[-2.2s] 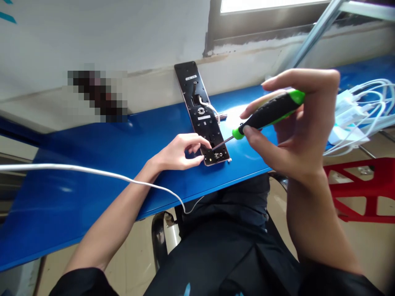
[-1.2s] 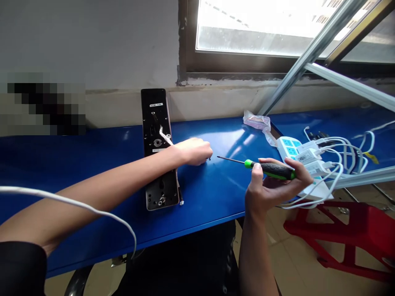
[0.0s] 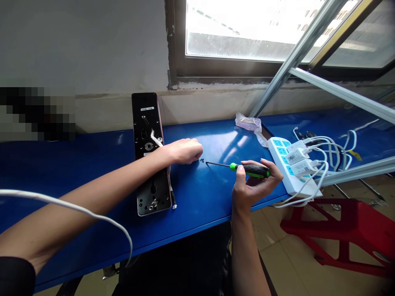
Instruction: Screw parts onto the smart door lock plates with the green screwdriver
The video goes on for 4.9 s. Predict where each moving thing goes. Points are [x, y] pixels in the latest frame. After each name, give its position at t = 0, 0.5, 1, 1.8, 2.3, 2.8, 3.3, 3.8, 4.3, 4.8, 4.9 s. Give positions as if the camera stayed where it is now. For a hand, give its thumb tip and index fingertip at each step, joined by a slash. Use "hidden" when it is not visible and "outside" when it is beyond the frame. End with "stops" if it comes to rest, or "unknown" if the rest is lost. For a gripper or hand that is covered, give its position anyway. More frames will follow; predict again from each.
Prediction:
green and black screwdriver: [247, 169] [251, 171] [205, 187] [162, 210] [150, 218] [159, 209] [142, 227] [152, 218] [146, 216] [151, 216] [151, 214]
left hand: [193, 158]/[193, 162] [196, 156]/[194, 162] [161, 181]/[172, 181] [152, 214]/[169, 202] [160, 215]/[172, 196] [162, 213]/[173, 196] [161, 216]/[173, 194] stops
right hand: [239, 167]/[261, 161] [241, 169]/[265, 166] [199, 189]/[215, 167] [156, 206]/[145, 196] [143, 218]/[132, 202] [160, 201]/[133, 166] [142, 224]/[110, 205] [154, 211]/[124, 192] [153, 215]/[115, 185] [156, 211]/[125, 184] [154, 211]/[128, 184]

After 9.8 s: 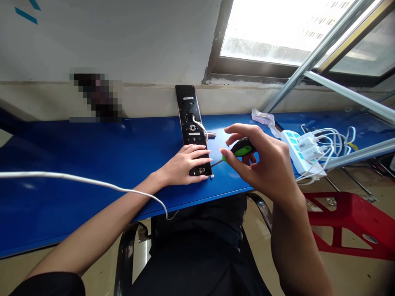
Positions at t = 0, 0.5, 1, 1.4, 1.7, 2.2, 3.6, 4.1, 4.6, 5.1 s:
green and black screwdriver: [236, 150] [236, 150] [236, 149] [254, 139] [263, 126] [271, 128] [270, 132] [227, 129] [210, 139] [212, 145]
left hand: [206, 177]/[214, 162] [207, 177]/[214, 161] [207, 178]/[214, 162] [205, 161]/[212, 157] [215, 155]/[217, 153] [220, 137]/[219, 143] [227, 133]/[231, 135] [202, 134]/[208, 133] [195, 137]/[203, 135] [192, 137]/[201, 134]
right hand: [228, 152]/[226, 134] [228, 152]/[225, 135] [232, 153]/[227, 131] [248, 145]/[253, 119] [255, 129]/[270, 106] [264, 128]/[281, 111] [266, 130]/[280, 116] [226, 127]/[231, 125] [210, 139]/[212, 137] [221, 125]/[216, 118]

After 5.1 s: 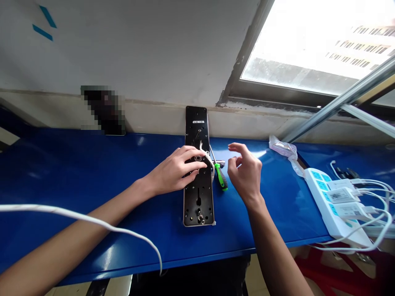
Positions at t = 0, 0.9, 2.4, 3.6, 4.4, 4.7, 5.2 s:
black lock back plate: [198, 171] [198, 164] [314, 177] [271, 184] [256, 176] [256, 176] [251, 167]
white wrapped connector cable: [212, 165] [212, 165] [211, 150] [206, 154] stops
left hand: [196, 171]/[208, 169] [190, 145]/[189, 141] [212, 134]/[206, 139] [235, 171]/[231, 171] [234, 167]/[229, 167] [236, 167]/[233, 168] [227, 154]/[227, 152]
right hand: [233, 159]/[228, 149] [195, 137]/[194, 135] [275, 131]/[272, 131] [252, 153]/[251, 155] [238, 149]/[238, 149] [238, 149]/[238, 149] [228, 154]/[232, 150]

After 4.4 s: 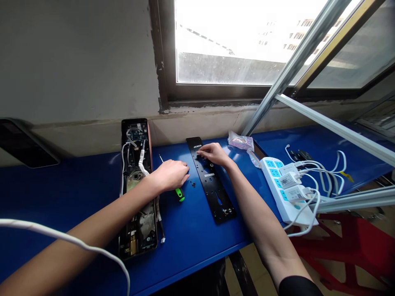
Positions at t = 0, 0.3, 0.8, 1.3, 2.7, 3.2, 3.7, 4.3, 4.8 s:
white wrapped connector cable: [146, 171] [146, 171] [146, 171] [146, 171] [140, 163] [135, 160] [130, 179] [193, 167] [194, 167]
left hand: [189, 175]/[187, 175] [190, 175]/[189, 175] [160, 170]/[167, 164] [124, 159]/[132, 156] [134, 155]/[136, 142] [127, 153]/[119, 129] [131, 146]/[140, 136] [182, 167]/[184, 163] [186, 179]/[184, 179]
right hand: [196, 154]/[197, 153] [196, 154]/[198, 153] [176, 164]/[182, 159] [150, 161]/[140, 144] [144, 138]/[138, 138] [139, 138]/[134, 139] [150, 150]/[147, 144] [192, 169]/[194, 169] [194, 170]/[197, 168]

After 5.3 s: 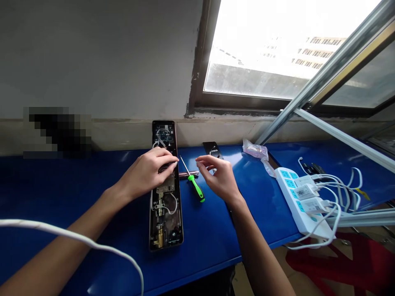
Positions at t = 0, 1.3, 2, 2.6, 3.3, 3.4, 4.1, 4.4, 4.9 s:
small square metal plate: [166, 184] [165, 184] [178, 191] [165, 194] [208, 172] [207, 175] [203, 175] [205, 174] [207, 181]
left hand: [177, 166]/[179, 163] [156, 171]/[155, 167] [156, 174]/[152, 172] [150, 176]/[147, 175] [187, 180]/[185, 181] [193, 184]/[191, 183] [197, 185]/[194, 183] stops
right hand: [199, 164]/[195, 163] [166, 180]/[164, 172] [176, 186]/[176, 179] [166, 188]/[167, 181] [205, 169]/[203, 167] [204, 169]/[203, 169] [199, 171]/[201, 167] [201, 171]/[203, 167] [204, 178]/[204, 175]

